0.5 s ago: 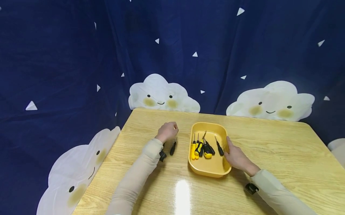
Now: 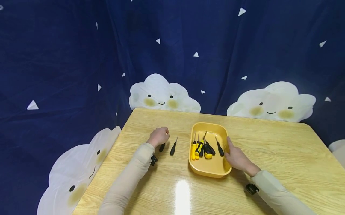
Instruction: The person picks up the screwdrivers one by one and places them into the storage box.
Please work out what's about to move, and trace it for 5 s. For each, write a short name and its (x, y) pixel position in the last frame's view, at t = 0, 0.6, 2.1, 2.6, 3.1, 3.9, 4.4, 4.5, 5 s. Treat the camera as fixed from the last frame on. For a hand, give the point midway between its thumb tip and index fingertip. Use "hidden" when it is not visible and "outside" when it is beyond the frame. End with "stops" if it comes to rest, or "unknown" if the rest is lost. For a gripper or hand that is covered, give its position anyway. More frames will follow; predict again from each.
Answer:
small black screwdriver: (162, 146) (162, 146) (165, 140) (166, 137) (170, 134) (179, 135) (187, 133) (189, 133) (198, 133)
left hand: (170, 134) (169, 138) (166, 142) (167, 138) (173, 133) (182, 128) (190, 127) (192, 127) (200, 127)

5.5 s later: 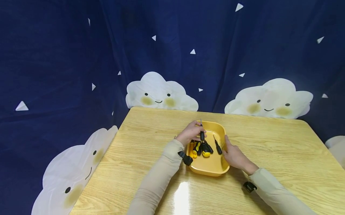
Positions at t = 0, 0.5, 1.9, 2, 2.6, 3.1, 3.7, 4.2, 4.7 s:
small black screwdriver: (202, 133) (206, 134) (213, 140) (213, 141) (211, 142) (212, 144) (212, 144) (213, 145) (216, 146)
left hand: (204, 128) (208, 129) (216, 137) stops

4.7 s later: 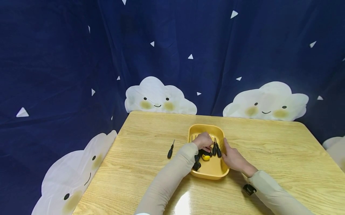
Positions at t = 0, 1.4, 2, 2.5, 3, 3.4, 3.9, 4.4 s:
left hand: (213, 142) (209, 133) (197, 132) (186, 134) (179, 141) (176, 146) (175, 150) (174, 149)

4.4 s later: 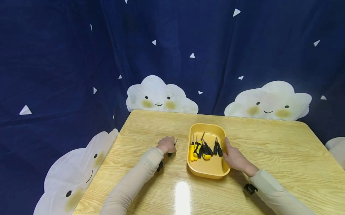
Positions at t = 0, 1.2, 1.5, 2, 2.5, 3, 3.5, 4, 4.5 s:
small black screwdriver: (172, 148) (175, 142) (175, 141) (176, 137) (178, 140) (180, 138) (183, 138) (185, 136) (190, 133)
left hand: (175, 148) (175, 144) (176, 143) (177, 140) (183, 136) (184, 133) (187, 133) (189, 131) (193, 128)

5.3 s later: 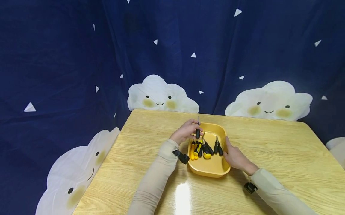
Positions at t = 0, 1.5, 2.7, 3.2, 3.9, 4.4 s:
small black screwdriver: (198, 131) (209, 136) (212, 141) (212, 143) (212, 145) (212, 146)
left hand: (202, 126) (213, 131) (216, 138) (214, 138) (214, 141) (214, 142)

